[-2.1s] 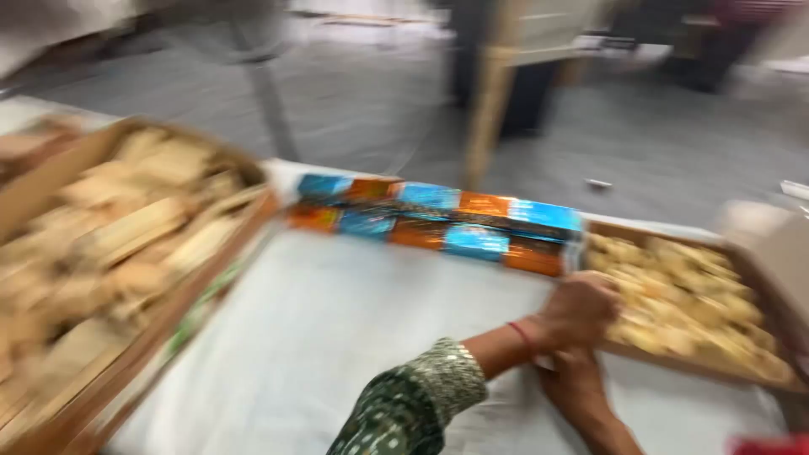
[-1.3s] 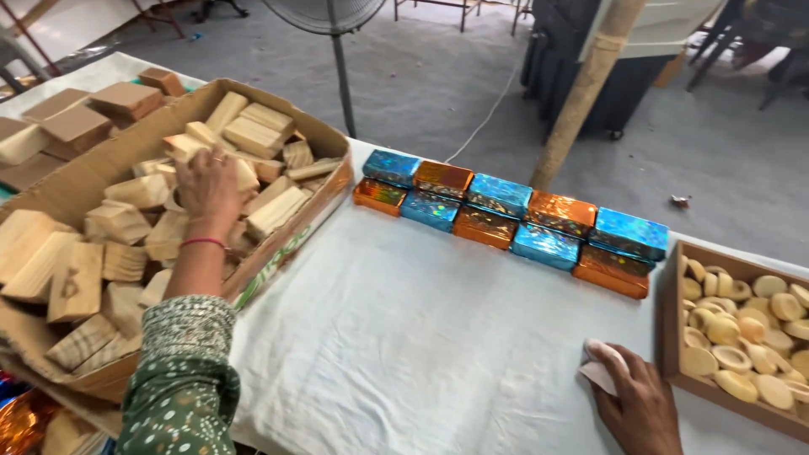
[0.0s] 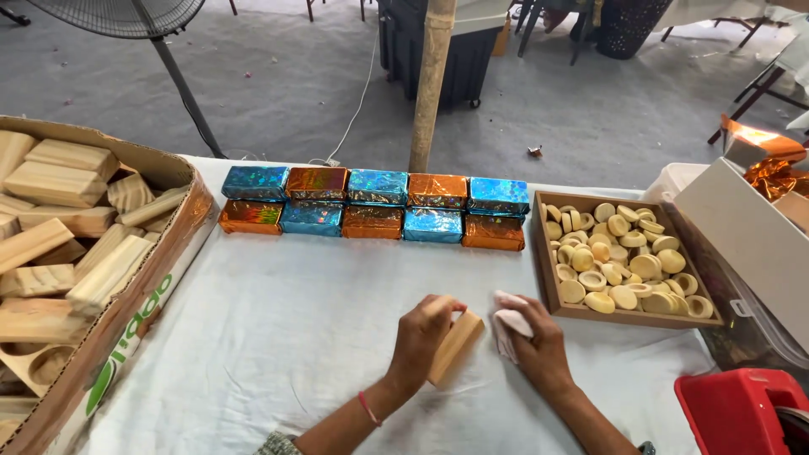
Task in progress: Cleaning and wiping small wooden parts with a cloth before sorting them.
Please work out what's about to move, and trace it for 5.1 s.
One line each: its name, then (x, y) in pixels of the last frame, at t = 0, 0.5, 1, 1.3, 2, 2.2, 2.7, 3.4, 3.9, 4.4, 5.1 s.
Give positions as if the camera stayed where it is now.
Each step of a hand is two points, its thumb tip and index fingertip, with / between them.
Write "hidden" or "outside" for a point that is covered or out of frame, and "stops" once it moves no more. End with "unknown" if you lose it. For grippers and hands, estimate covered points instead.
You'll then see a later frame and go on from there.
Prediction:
wooden two-well box with swivel lid: (454, 345) (439, 331) (441, 334) (441, 341) (450, 312) (447, 308) (422, 311) (431, 322) (431, 322) (416, 303) (417, 313)
pale pink cloth: (509, 322) (507, 324) (472, 359) (461, 370) (500, 353) (487, 359) (484, 321) (453, 353) (458, 335) (435, 346) (454, 333)
left hand: (444, 305)/(452, 306) (461, 360)/(458, 325) (444, 329)/(435, 313) (455, 343)/(444, 321) (374, 286)/(396, 286) (417, 312)/(440, 299) (414, 303)/(440, 307) (429, 312)/(439, 281) (423, 306)/(447, 305) (406, 297)/(428, 296) (413, 302)/(435, 289)
right hand: (504, 323)/(503, 301) (495, 332)/(497, 304) (470, 375)/(462, 325) (458, 382)/(456, 340) (496, 348)/(496, 322) (477, 356)/(486, 330) (469, 330)/(484, 305) (454, 348)/(446, 323) (445, 354)/(440, 323) (426, 371)/(414, 335) (465, 332)/(459, 311)

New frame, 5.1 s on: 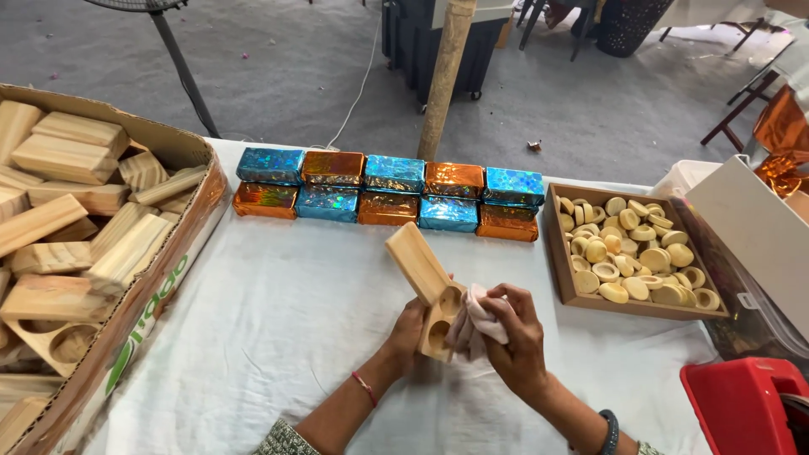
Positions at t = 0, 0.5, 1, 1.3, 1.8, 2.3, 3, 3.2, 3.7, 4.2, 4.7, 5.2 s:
wooden two-well box with swivel lid: (434, 301) (456, 313) (443, 309) (460, 313) (439, 295) (445, 300) (435, 297) (441, 292) (439, 307) (434, 300) (413, 285) (442, 311)
pale pink cloth: (475, 321) (464, 340) (465, 336) (465, 352) (452, 343) (467, 369) (465, 322) (457, 325) (474, 305) (467, 317) (455, 338) (490, 306)
left hand: (431, 289)/(452, 277) (448, 299)/(456, 273) (443, 293)/(464, 305) (453, 300)/(455, 267) (432, 289)/(450, 280) (445, 301)/(446, 261) (433, 293)/(450, 295) (436, 293)/(456, 303) (437, 294)/(458, 304) (429, 291)/(448, 289) (408, 278)/(429, 284) (442, 297)/(466, 306)
right hand: (486, 321)/(481, 300) (466, 333)/(461, 306) (459, 338)/(457, 310) (464, 332)/(457, 315) (447, 349)/(442, 324) (469, 335)/(451, 322) (460, 337)/(454, 306) (454, 342)/(437, 338) (461, 328)/(463, 295) (461, 331)/(455, 301) (445, 380)/(428, 353) (487, 304)/(484, 281)

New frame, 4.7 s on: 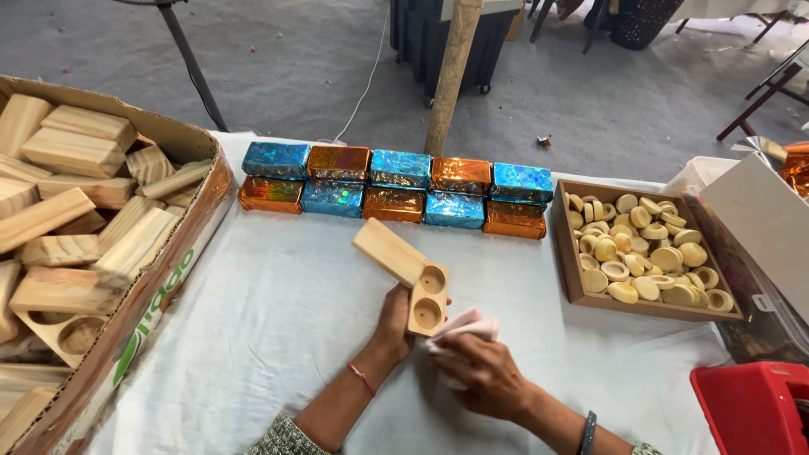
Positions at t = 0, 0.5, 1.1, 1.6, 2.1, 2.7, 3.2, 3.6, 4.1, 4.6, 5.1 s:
wooden two-well box with swivel lid: (418, 282) (448, 309) (451, 289) (465, 340) (458, 354) (446, 310) (446, 311) (427, 289) (443, 308) (449, 300) (436, 293)
pale pink cloth: (460, 336) (497, 304) (456, 338) (506, 288) (487, 307) (486, 332) (477, 322) (464, 357) (502, 333) (467, 297) (491, 307)
left hand: (414, 275)/(435, 281) (447, 295)/(472, 304) (446, 294)/(469, 304) (467, 320)/(483, 328) (469, 334)/(480, 338) (440, 284)/(463, 299) (445, 298)/(454, 292) (416, 285)/(418, 269) (423, 271)/(454, 286) (430, 282)/(451, 285) (413, 271)/(427, 261)
right hand: (450, 378)/(433, 351) (494, 302)/(492, 279) (442, 365)/(432, 353) (488, 301)/(491, 273) (458, 348)/(457, 317) (477, 307)/(468, 289) (472, 318)/(474, 284) (436, 352)/(464, 295) (494, 311)/(488, 277) (467, 336)/(464, 282) (503, 311)/(494, 289)

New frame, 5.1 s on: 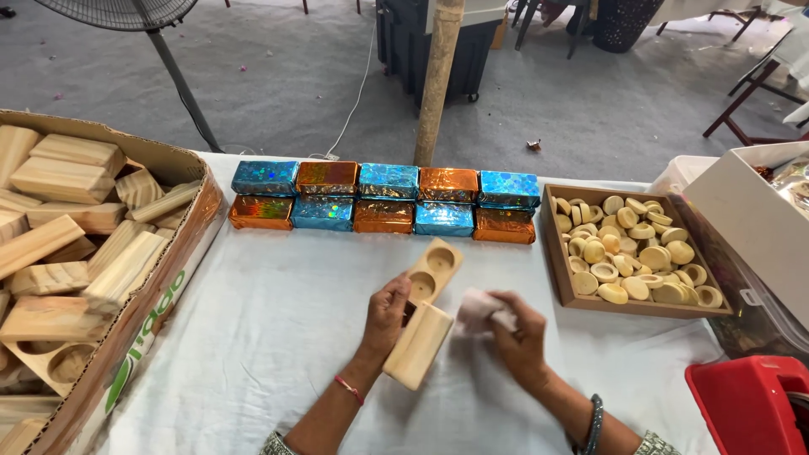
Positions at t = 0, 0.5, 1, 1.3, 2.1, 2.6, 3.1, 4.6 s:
wooden two-well box with swivel lid: (427, 301) (444, 336) (435, 337) (447, 316) (441, 299) (438, 300) (441, 312) (439, 305)
pale pink cloth: (482, 312) (482, 331) (470, 321) (475, 323) (452, 352) (480, 312) (470, 329) (480, 306)
left hand: (403, 280)/(417, 269) (439, 306)/(440, 294) (426, 297)/(437, 302) (430, 300)/(438, 279) (429, 293)/(454, 304) (425, 291)/(450, 306) (435, 298)/(453, 328) (404, 280)/(460, 295)
right hand: (493, 315)/(484, 294) (457, 345)/(448, 336) (468, 341)/(456, 304) (465, 325)/(465, 303) (452, 351)/(438, 329) (473, 311)/(475, 295) (455, 329)/(453, 315) (466, 307)/(467, 280)

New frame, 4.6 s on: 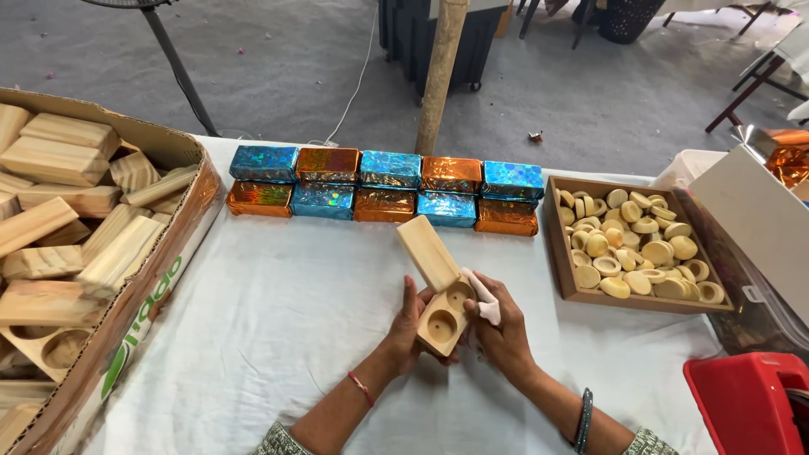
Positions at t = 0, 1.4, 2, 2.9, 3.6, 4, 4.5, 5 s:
wooden two-well box with swivel lid: (441, 300) (453, 313) (444, 310) (423, 299) (426, 296) (429, 299) (427, 302) (413, 300)
pale pink cloth: (483, 301) (518, 296) (468, 347) (454, 319) (445, 346) (448, 339) (487, 329) (451, 350)
left hand: (406, 274)/(462, 289) (462, 328)/(464, 291) (451, 312)/(448, 271) (409, 283)/(440, 285) (417, 288)/(445, 294) (411, 282)/(451, 285) (419, 285)/(438, 287) (403, 274)/(419, 269)
right hand: (468, 302)/(470, 274) (498, 289)/(504, 266) (453, 346)/(448, 319) (458, 332)/(441, 302) (454, 357)/(435, 339) (445, 375)/(432, 366) (477, 305)/(475, 276) (445, 368)/(430, 354)

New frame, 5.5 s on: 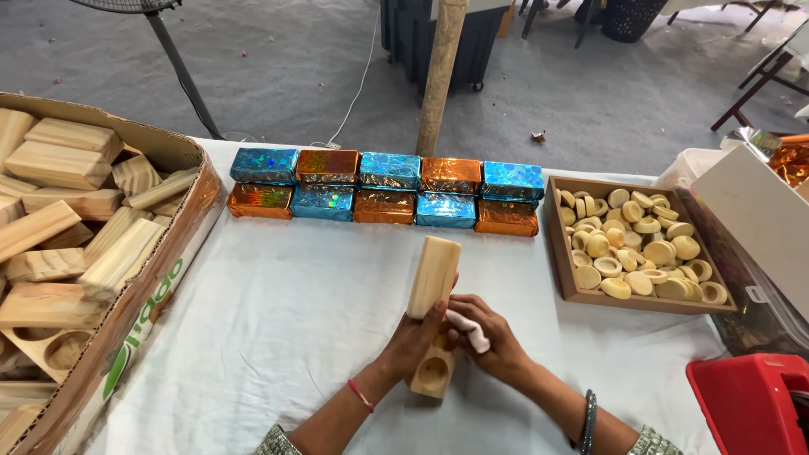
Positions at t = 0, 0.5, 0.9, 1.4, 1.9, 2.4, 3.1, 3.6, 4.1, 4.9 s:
wooden two-well box with swivel lid: (434, 326) (406, 307) (407, 294) (442, 296) (418, 285) (427, 297) (440, 295) (446, 298) (443, 298) (442, 304)
pale pink cloth: (469, 331) (451, 341) (452, 330) (499, 297) (466, 331) (457, 317) (460, 330) (459, 319) (473, 335) (477, 316)
left hand: (444, 301)/(455, 277) (390, 285)/(395, 252) (391, 283)/(405, 259) (431, 298)/(444, 278) (415, 301)/(413, 262) (425, 317)/(437, 277) (437, 332)/(443, 274) (440, 337)/(452, 280) (438, 334)/(443, 280) (435, 328)/(450, 285)
right hand: (449, 330)/(439, 306) (430, 349)/(436, 305) (423, 352)/(446, 294) (491, 287)/(497, 261) (462, 331)/(458, 304) (459, 337)/(441, 307) (456, 338)/(446, 305) (463, 330)/(449, 310) (476, 325)/(463, 309) (477, 318)/(466, 298)

